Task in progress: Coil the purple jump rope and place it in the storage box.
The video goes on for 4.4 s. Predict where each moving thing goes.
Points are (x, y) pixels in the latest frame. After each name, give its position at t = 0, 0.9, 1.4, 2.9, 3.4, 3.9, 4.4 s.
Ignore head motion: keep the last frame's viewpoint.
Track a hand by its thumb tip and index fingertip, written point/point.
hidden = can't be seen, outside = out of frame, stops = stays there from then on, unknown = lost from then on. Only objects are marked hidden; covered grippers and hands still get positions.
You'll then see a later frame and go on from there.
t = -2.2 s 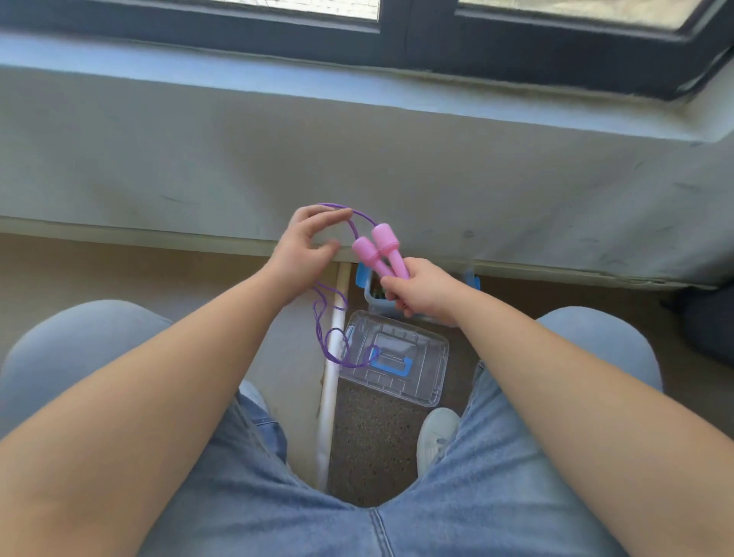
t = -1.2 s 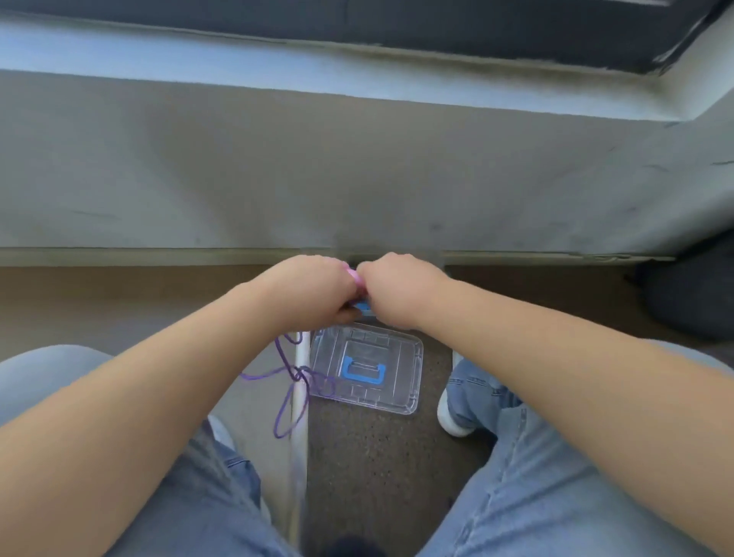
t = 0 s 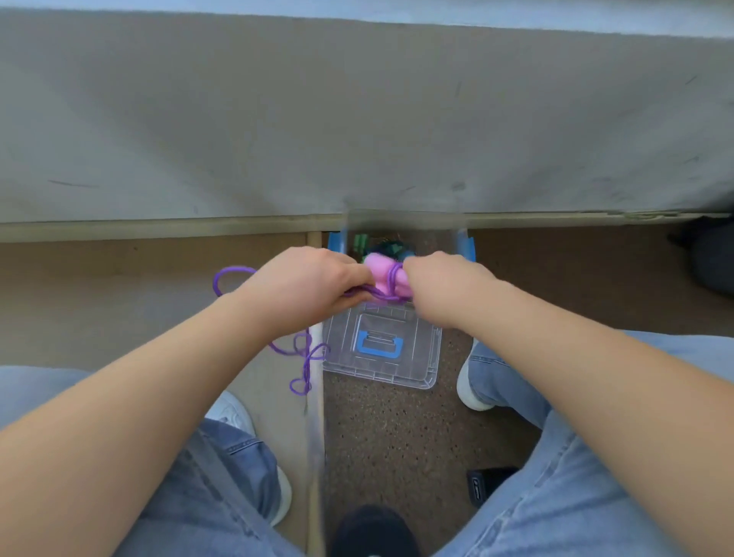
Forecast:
purple jump rope with pink handles: (387, 280) (372, 233) (400, 229) (397, 228) (402, 235) (408, 216) (413, 191)
left hand: (376, 288)/(360, 286) (330, 220)/(330, 271) (374, 269)/(370, 251) (339, 242)/(331, 236) (387, 304)/(387, 271) (392, 285)/(409, 250) (286, 294)/(281, 304)
right hand: (425, 291)/(417, 282) (370, 268)/(374, 245) (386, 248)/(396, 244) (383, 259)/(389, 246) (387, 268)/(394, 245) (389, 258)/(395, 230) (402, 220)/(412, 199)

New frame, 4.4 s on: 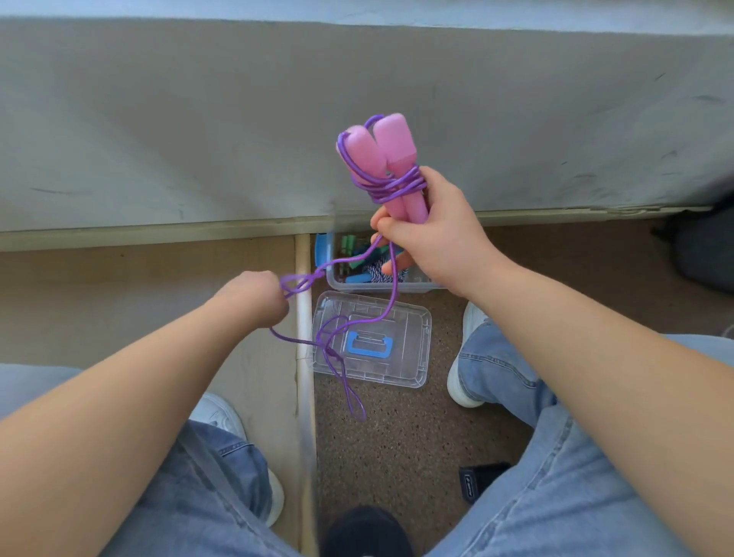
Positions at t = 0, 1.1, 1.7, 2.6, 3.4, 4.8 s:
purple jump rope with pink handles: (391, 189) (380, 287) (369, 215) (335, 305) (384, 281) (372, 240)
left hand: (271, 295)/(267, 305) (370, 285)/(339, 296) (334, 243)/(322, 280) (338, 256)/(309, 288) (361, 289)/(338, 299) (360, 277)/(350, 297)
right hand: (379, 217)/(387, 196) (409, 302)/(404, 290) (382, 257)/(382, 250) (350, 326)/(359, 318) (409, 292)/(409, 264) (381, 276)/(381, 275)

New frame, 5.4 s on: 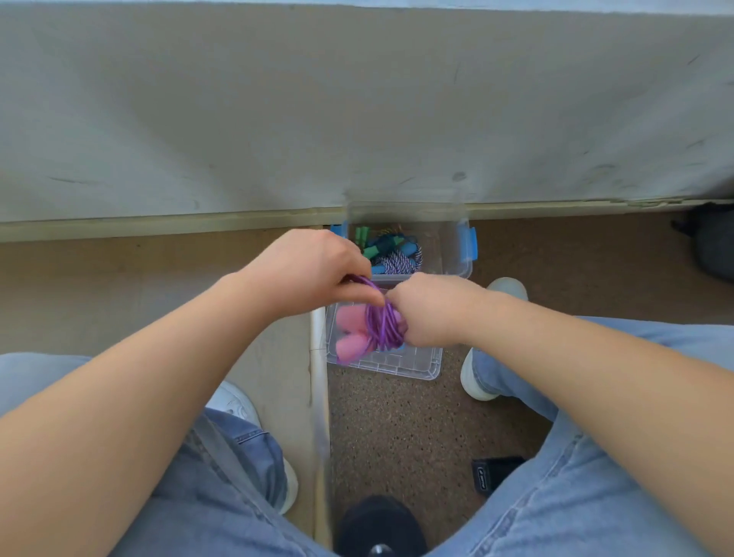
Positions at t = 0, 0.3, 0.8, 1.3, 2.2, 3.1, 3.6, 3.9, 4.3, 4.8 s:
purple jump rope with pink handles: (376, 324) (357, 274) (403, 271) (372, 317) (365, 270) (387, 257) (389, 282) (391, 301) (379, 281) (380, 289)
left hand: (388, 286)/(347, 282) (351, 246)/(322, 271) (400, 297)/(373, 298) (387, 271)/(342, 270) (344, 242)/(357, 262) (370, 249)/(385, 228) (373, 267)/(375, 267) (379, 285)/(379, 282) (373, 250)/(360, 257) (391, 275)/(379, 276)
right hand: (404, 319)/(404, 322) (364, 311)/(372, 303) (420, 280)/(427, 278) (396, 319)/(403, 313) (351, 278)/(345, 235) (391, 232)/(385, 248) (387, 253)/(386, 265) (381, 274)/(379, 284) (370, 249)/(375, 271) (380, 287)/(376, 288)

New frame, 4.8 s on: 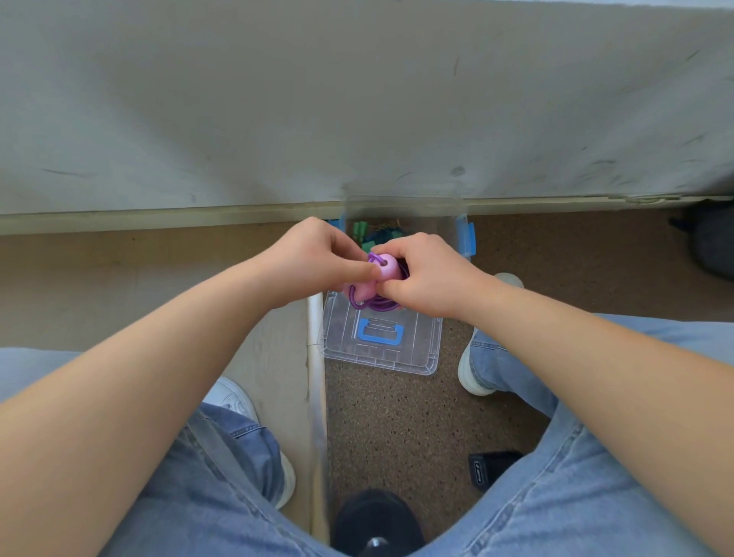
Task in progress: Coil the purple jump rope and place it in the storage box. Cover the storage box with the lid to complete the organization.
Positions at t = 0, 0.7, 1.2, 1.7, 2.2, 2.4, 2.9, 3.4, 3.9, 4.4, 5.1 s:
purple jump rope with pink handles: (377, 284) (383, 287) (374, 284) (375, 280) (375, 276) (374, 276) (377, 284) (382, 258) (411, 228) (428, 242) (428, 242)
left hand: (388, 269)/(377, 271) (362, 238)/(364, 252) (395, 261)/(377, 276) (390, 287)/(350, 282) (392, 268)/(353, 274) (393, 272)/(351, 277) (384, 281)/(355, 289) (363, 243)/(370, 242) (368, 229)/(373, 217) (360, 264)/(366, 259) (353, 327)/(326, 305)
right hand: (378, 282)/(374, 282) (379, 285)/(380, 260) (365, 292)/(374, 275) (376, 290)/(378, 271) (373, 282)/(391, 270) (379, 282)/(391, 273) (363, 294)/(394, 295) (386, 287)/(388, 247) (395, 226)/(418, 214) (414, 275)/(407, 277) (415, 329)/(440, 309)

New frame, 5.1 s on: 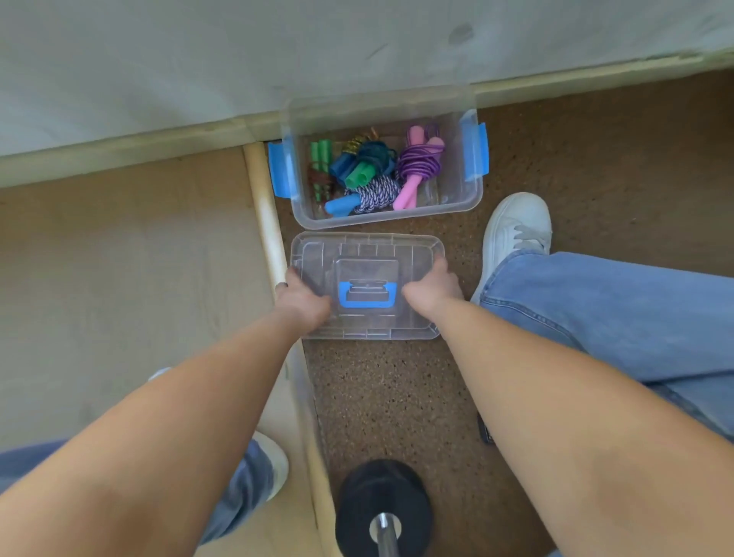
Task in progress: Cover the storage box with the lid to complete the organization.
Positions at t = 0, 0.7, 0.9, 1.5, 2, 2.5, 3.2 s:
clear plastic lid with blue handle: (367, 286) (361, 258) (369, 212) (383, 153) (381, 151) (383, 152) (373, 167)
left hand: (328, 294)/(290, 266) (224, 243)/(251, 259) (229, 230)/(249, 210) (314, 171)/(277, 141) (292, 152)/(269, 121) (296, 153)/(272, 123) (290, 177)/(262, 156)
right hand: (410, 287)/(440, 254) (465, 196)/(485, 190) (511, 141)/(508, 164) (426, 140)/(461, 90) (459, 136)/(461, 90) (465, 149)/(465, 97) (466, 152)/(472, 105)

